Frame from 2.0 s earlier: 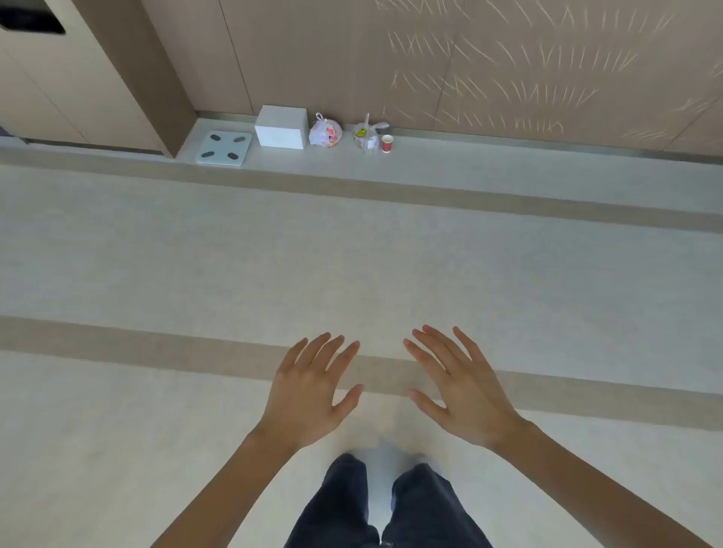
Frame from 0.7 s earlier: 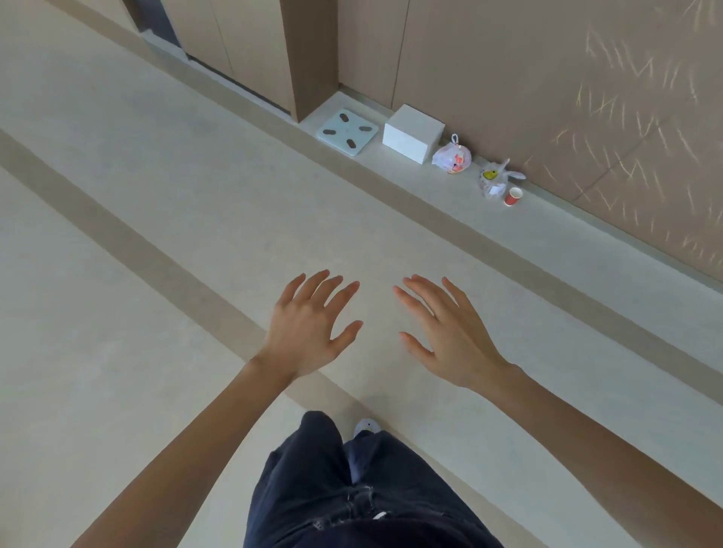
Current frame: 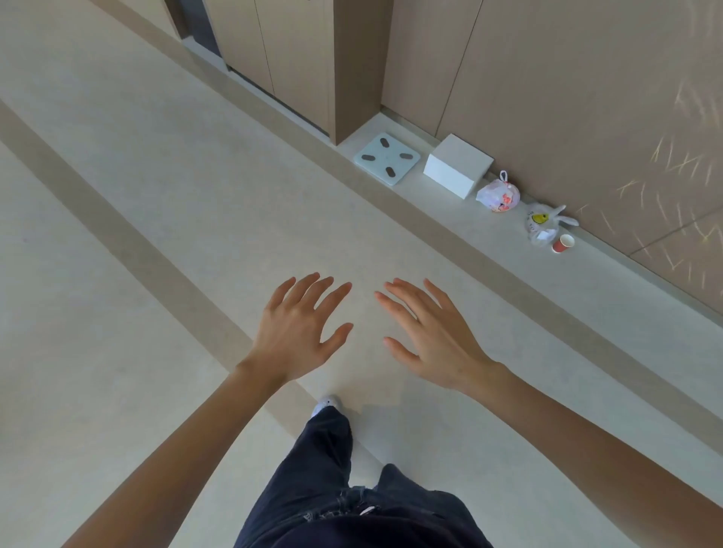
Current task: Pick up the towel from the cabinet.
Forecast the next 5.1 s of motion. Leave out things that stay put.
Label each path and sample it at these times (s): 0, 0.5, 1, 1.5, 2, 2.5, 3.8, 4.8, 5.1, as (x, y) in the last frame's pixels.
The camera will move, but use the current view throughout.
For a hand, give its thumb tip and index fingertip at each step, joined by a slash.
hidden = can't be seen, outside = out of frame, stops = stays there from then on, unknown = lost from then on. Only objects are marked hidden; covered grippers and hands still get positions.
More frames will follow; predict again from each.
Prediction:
left hand: (347, 321)/(342, 290) (290, 223)/(289, 204) (300, 120)/(297, 114) (286, 59)/(285, 58) (251, 8)/(256, 10) outside outside outside outside
right hand: (387, 335)/(382, 294) (332, 236)/(329, 200) (335, 136)/(328, 109) (316, 73)/(311, 51) (277, 28)/(280, 6) (266, 3)/outside outside outside outside

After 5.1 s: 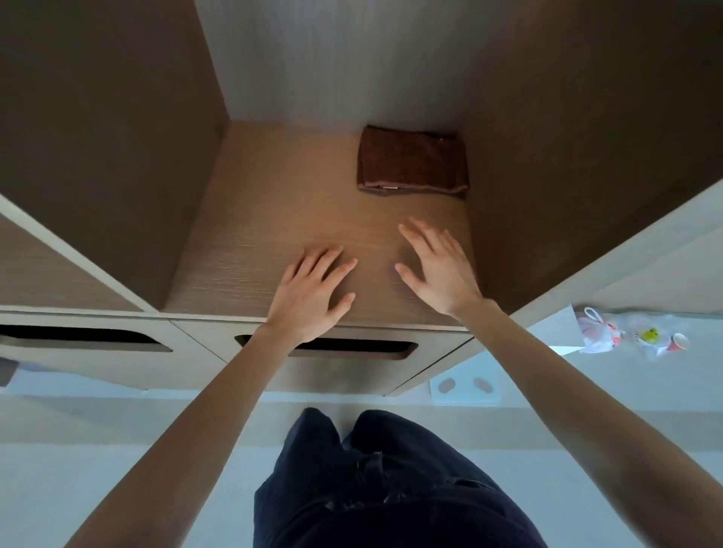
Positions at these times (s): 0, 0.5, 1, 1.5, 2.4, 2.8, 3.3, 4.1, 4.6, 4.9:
brown towel: (412, 162) (411, 159) (414, 227) (414, 250) (391, 275) (383, 283) (365, 289) (460, 501) outside outside
left hand: (350, 294)/(350, 261) (345, 287)/(350, 256) (329, 276)/(326, 249) (324, 274)/(321, 253) (304, 295)/(309, 266) (298, 304)/(310, 273) (287, 308)/(305, 276) (390, 409)/(422, 387) outside outside
right hand: (398, 264)/(402, 225) (394, 204)/(405, 177) (403, 286)/(406, 264) (379, 247)/(399, 222) (366, 263)/(381, 240) (351, 294)/(367, 266) (351, 283)/(363, 262) (453, 475)/(493, 468) outside outside

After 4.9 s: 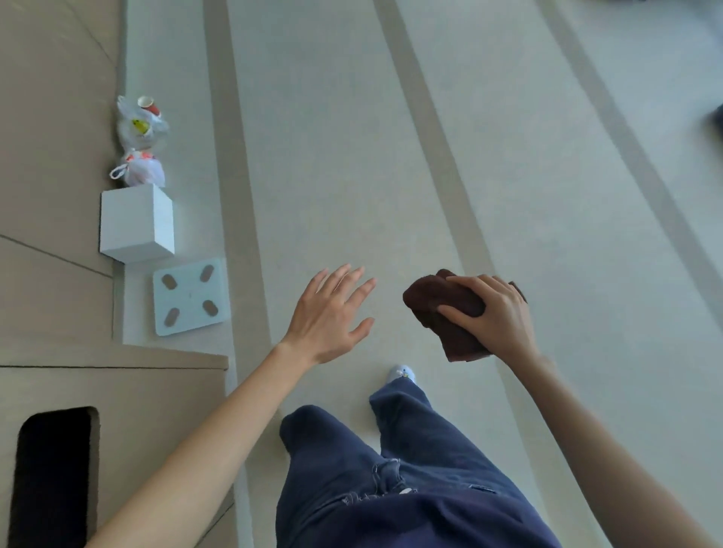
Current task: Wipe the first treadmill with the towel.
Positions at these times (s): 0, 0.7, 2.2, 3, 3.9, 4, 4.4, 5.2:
brown towel: (458, 312) (596, 219) outside outside outside outside outside outside
left hand: (370, 317)/(370, 278) (529, 199)/(529, 173) outside outside outside outside outside outside
right hand: (439, 306)/(450, 283) (584, 206)/(596, 190) outside outside outside outside outside outside

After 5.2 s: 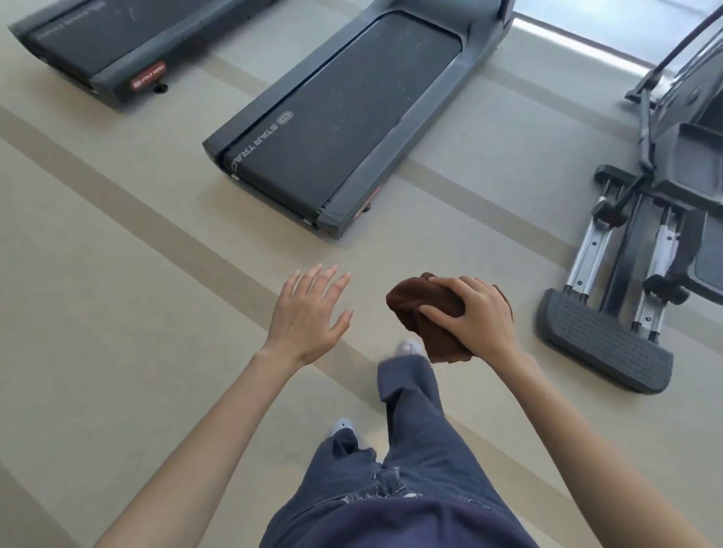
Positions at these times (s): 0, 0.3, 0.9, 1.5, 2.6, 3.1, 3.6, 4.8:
brown towel: (444, 314) (438, 220) (424, 128) (347, 41) (339, 53) (327, 149) (301, 155) (299, 179)
left hand: (346, 310)/(342, 276) (357, 231)/(348, 206) (356, 159)/(341, 144) (297, 87)/(283, 74) (318, 93)/(302, 90) (316, 172)/(305, 169) (313, 184)/(301, 180) (319, 201)/(308, 203)
right hand: (423, 307)/(432, 285) (418, 214)/(422, 197) (406, 127)/(405, 116) (332, 40)/(329, 31) (329, 56)/(321, 53) (321, 154)/(317, 147) (293, 158)/(291, 152) (292, 183)/(289, 178)

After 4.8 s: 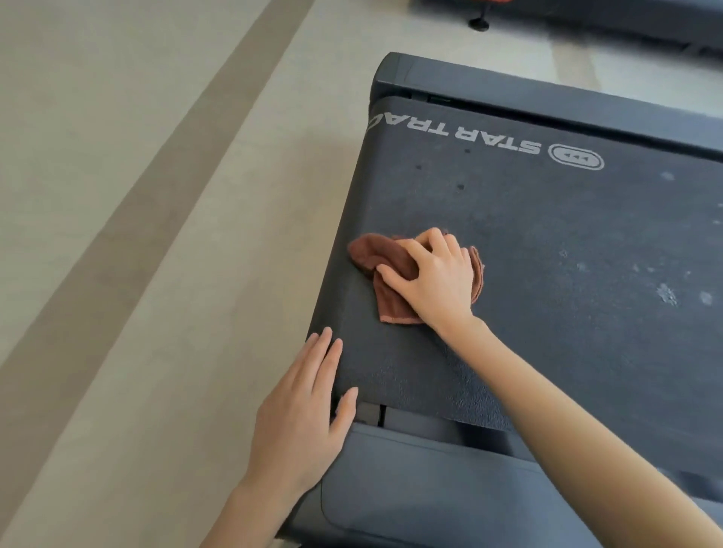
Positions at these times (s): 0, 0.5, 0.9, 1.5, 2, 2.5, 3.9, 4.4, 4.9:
brown towel: (411, 275) (446, 250) (540, 348) (587, 274) (664, 419) (669, 305) outside outside outside
left hand: (351, 388)/(338, 346) (381, 351)/(361, 306) (468, 310)/(457, 268) (509, 326)/(494, 284) (576, 334)/(562, 292) (597, 334)/(586, 291) (691, 382)/(678, 335) (683, 381)/(671, 340) (643, 324)/(605, 289)
right hand: (382, 262)/(398, 246) (422, 230)/(437, 219) (517, 327)/(532, 312) (566, 246)/(572, 233) (639, 387)/(632, 367) (652, 279)/(657, 263) outside outside (704, 305)/(721, 295)

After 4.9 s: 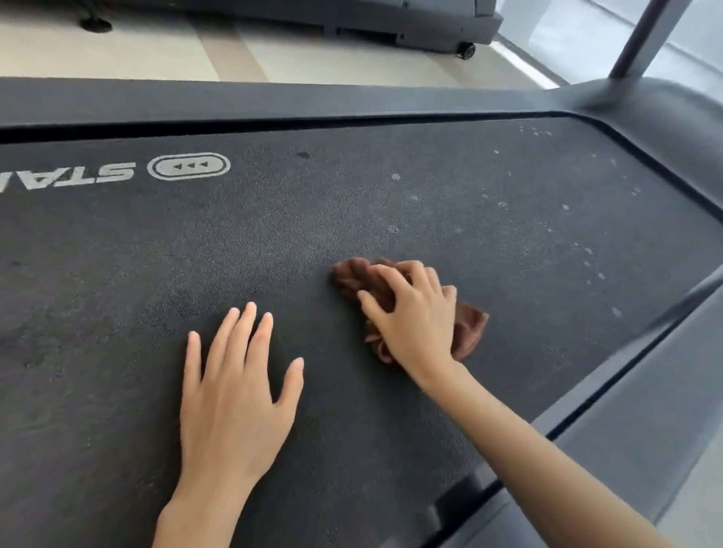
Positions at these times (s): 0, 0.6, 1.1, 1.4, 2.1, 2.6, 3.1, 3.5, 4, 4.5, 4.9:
brown towel: (407, 308) (483, 369) (538, 363) (605, 314) (590, 306) (553, 287) (496, 285) (621, 274) (651, 279) stops
left hand: (295, 363)/(263, 325) (328, 362)/(293, 319) (464, 345)/(451, 297) (483, 326)/(458, 287) (514, 308)/(476, 280) (492, 309)/(461, 279) (457, 316)/(439, 272) (534, 290)/(519, 245) (545, 302)/(512, 272) (574, 288)/(539, 266) (599, 287)/(572, 263)
right hand: (362, 289)/(374, 267) (448, 347)/(452, 319) (513, 342)/(515, 317) (580, 280)/(591, 268) (567, 293)/(560, 273) (532, 280)/(523, 260) (476, 276)/(471, 254) (605, 249)/(613, 239) (636, 254)/(646, 252) (637, 261)/(639, 249) (639, 269)/(633, 253)

